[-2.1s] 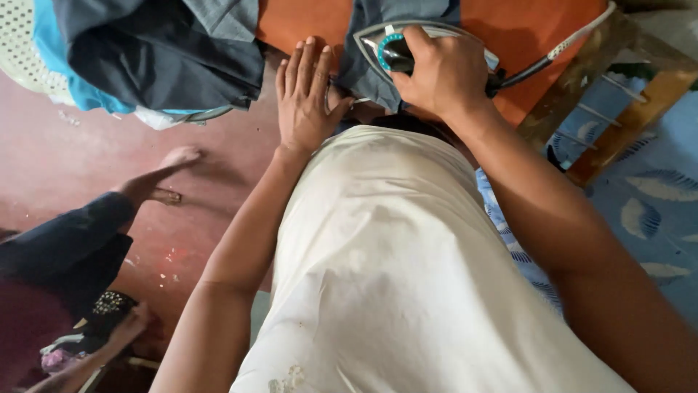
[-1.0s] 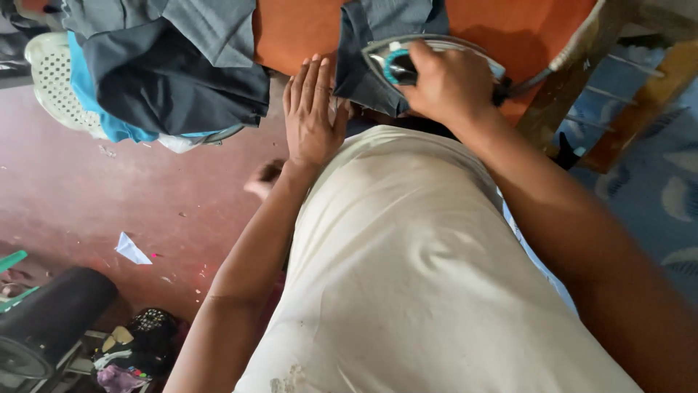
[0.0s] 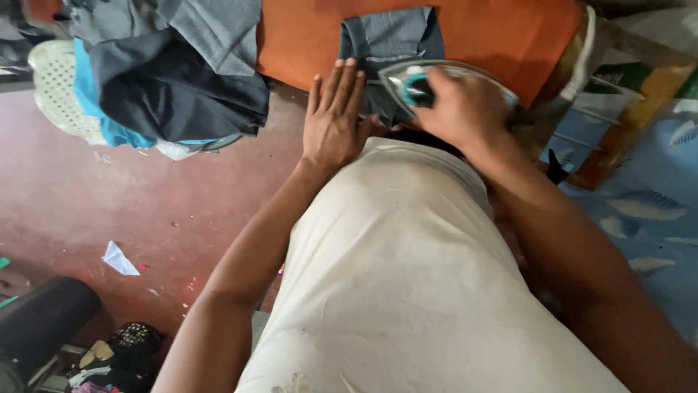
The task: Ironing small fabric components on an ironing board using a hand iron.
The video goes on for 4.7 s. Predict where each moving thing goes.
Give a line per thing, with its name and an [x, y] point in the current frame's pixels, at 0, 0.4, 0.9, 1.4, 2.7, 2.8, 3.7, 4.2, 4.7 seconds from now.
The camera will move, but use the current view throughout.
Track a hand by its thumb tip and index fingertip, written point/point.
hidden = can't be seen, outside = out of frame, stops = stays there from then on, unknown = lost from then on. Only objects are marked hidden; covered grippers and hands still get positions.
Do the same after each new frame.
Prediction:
hand iron with teal dial: [445, 92] [436, 79] [589, 134] [619, 124] [608, 116] stops
small gray fabric piece with white stitching: [389, 60] [389, 60] [389, 60] [392, 65] [142, 89] stops
small gray fabric piece with stitched rectangle: [218, 31] [218, 31] [218, 31] [218, 31] [198, 5] [200, 0] outside [377, 36] [378, 43]
left hand: [379, 115]/[362, 72] [371, 110]/[367, 67] [371, 94]/[365, 60] [374, 73]/[346, 71] outside outside [302, 61]/[290, 58] [361, 79]/[365, 23] [374, 82]/[375, 40]
right hand: [414, 103]/[433, 85] [404, 88]/[427, 70] [571, 112]/[611, 119] [616, 94]/[666, 87] [406, 61]/[425, 35] [350, 63]/[355, 44] [393, 59]/outside [379, 132]/[388, 95] [636, 100]/[689, 83]

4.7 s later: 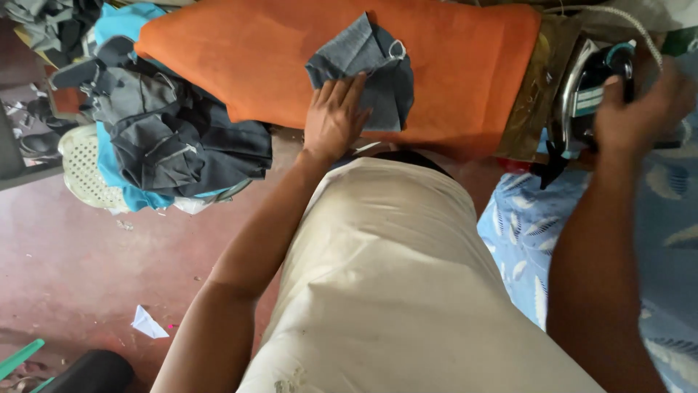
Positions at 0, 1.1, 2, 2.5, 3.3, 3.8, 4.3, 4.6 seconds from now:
hand iron with teal dial: [598, 96] [473, 124] [418, 106] [387, 105] [359, 101] [393, 107] [395, 109] [365, 100]
small gray fabric piece with stitched rectangle: [365, 74] [353, 95] stops
left hand: [368, 109]/[363, 73] [373, 142]/[373, 104] [367, 143]/[362, 114] [339, 143]/[333, 126] [296, 162]/[288, 151] [246, 190]/[241, 185] [253, 171]/[248, 163] [272, 151]/[269, 130]
right hand: [618, 81]/[662, 56] [451, 129]/[473, 110] [400, 120]/[406, 96] [369, 123]/[382, 103] [339, 118]/[346, 99] [371, 117]/[383, 95] [374, 121]/[390, 102] [345, 117]/[357, 91]

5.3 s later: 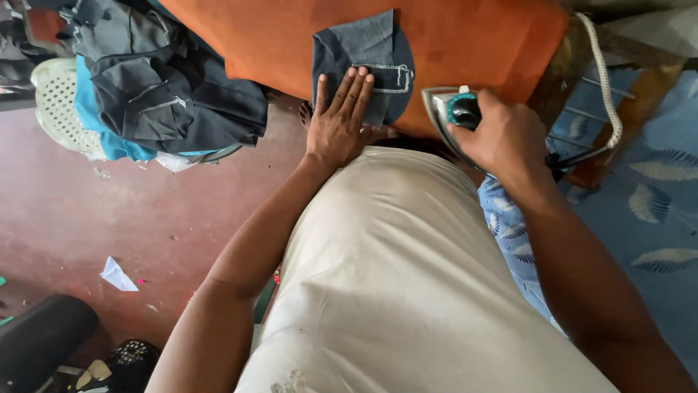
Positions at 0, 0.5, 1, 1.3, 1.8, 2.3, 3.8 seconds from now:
hand iron with teal dial: [478, 122] [385, 79] [501, 122] [640, 152] [602, 126] [602, 123] hidden
small gray fabric piece with stitched rectangle: [363, 71] [363, 71] [360, 74] [314, 89] [180, 108] [163, 116] [234, 93]
gray garment with white embroidery: [202, 96] [202, 96] [202, 96] [202, 96] [202, 96] [138, 92] [47, 134]
left hand: [377, 124]/[369, 77] [301, 109]/[271, 81] [333, 103]/[317, 106] [278, 105]/[263, 122] [154, 108]/[142, 108] [131, 136]/[122, 149] [37, 183]/[33, 181]
right hand: [452, 126]/[482, 107] [360, 93]/[376, 69] [491, 115]/[521, 104] [627, 125]/[675, 126] [606, 84]/[641, 93] [610, 81]/[644, 88] [160, 86]/[155, 77]

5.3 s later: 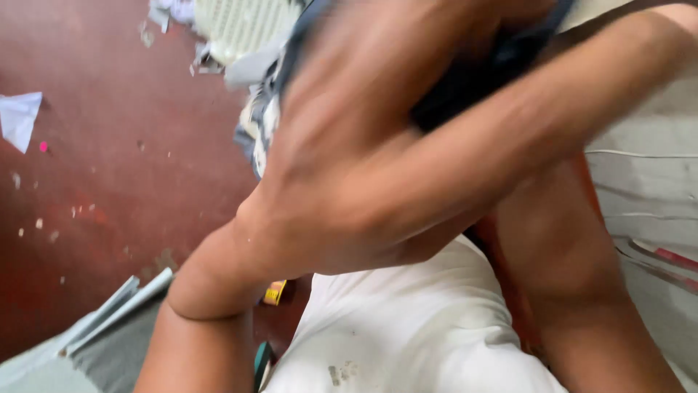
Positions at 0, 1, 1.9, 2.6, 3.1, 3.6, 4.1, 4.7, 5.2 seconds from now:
gray garment with white embroidery: [480, 71] [451, 100] [499, 183] [484, 186] [482, 130] [479, 142] [515, 198] [535, 194] [535, 194]
left hand: [453, 156]/[465, 105] [444, 188]/[442, 152] [501, 274]/[489, 265] [466, 81]/[459, 80] [453, 92]/[452, 61] [442, 212]/[431, 205] [521, 307]/[492, 293] [512, 247]/[536, 222] [530, 240]/[565, 228]
right hand: [403, 129]/[421, 72] [542, 134]/[551, 112] [602, 246]/[614, 238] [597, 206]/[592, 204] [593, 165]/[587, 166] [565, 181]/[558, 186] [620, 251]/[619, 256] [518, 306]/[530, 283] [514, 311]/[539, 299]

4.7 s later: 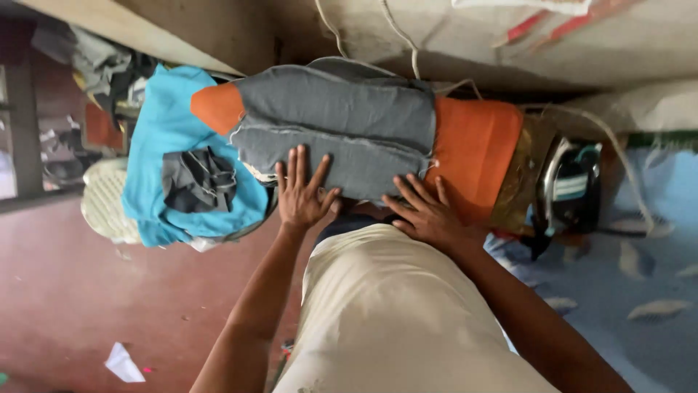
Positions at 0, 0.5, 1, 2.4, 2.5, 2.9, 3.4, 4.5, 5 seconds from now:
red spray bottle with black nozzle: hidden [520, 238] [520, 240] [356, 172] [339, 165] [278, 139] [381, 195] [532, 236] [531, 233]
left hand: [339, 188]/[327, 156] [344, 170]/[343, 141] [356, 177]/[354, 149] [310, 166]/[290, 130] [285, 151]/[261, 119] [229, 161]/[205, 143] [269, 177]/[253, 158] [403, 196]/[435, 134] [407, 187]/[412, 158]
right hand: [394, 223]/[383, 197] [405, 225]/[412, 197] [513, 240]/[536, 241] [325, 154]/[343, 159] [305, 144]/[327, 149] [247, 122]/[270, 129] [363, 163]/[379, 175] [531, 233]/[536, 243] [596, 161]/[590, 166]

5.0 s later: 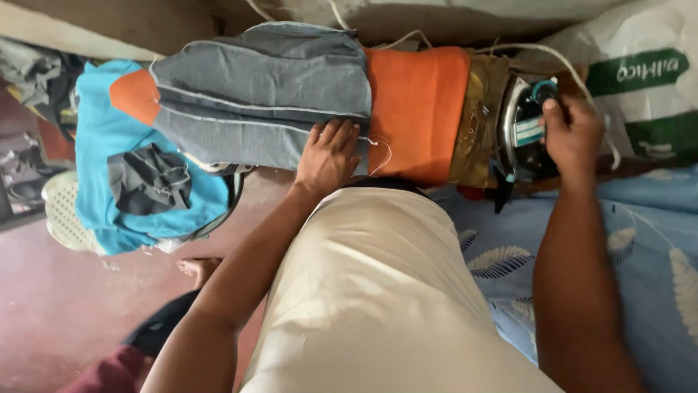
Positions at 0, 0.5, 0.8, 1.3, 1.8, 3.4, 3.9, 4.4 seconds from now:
hand iron with teal dial: [532, 129] [493, 133] [409, 145] [395, 140] [372, 136] [322, 121] [315, 128] [280, 124]
left hand: [357, 158]/[357, 126] [358, 169]/[354, 134] [349, 169]/[348, 136] [344, 162]/[344, 134] [318, 139]/[315, 123] unknown
right hand: [550, 101]/[545, 107] [483, 135]/[497, 111] [378, 152]/[383, 125] [366, 151]/[368, 124] [345, 143]/[350, 117] [308, 132]/[312, 113] [303, 136]/[312, 125] [264, 137]/[273, 119]

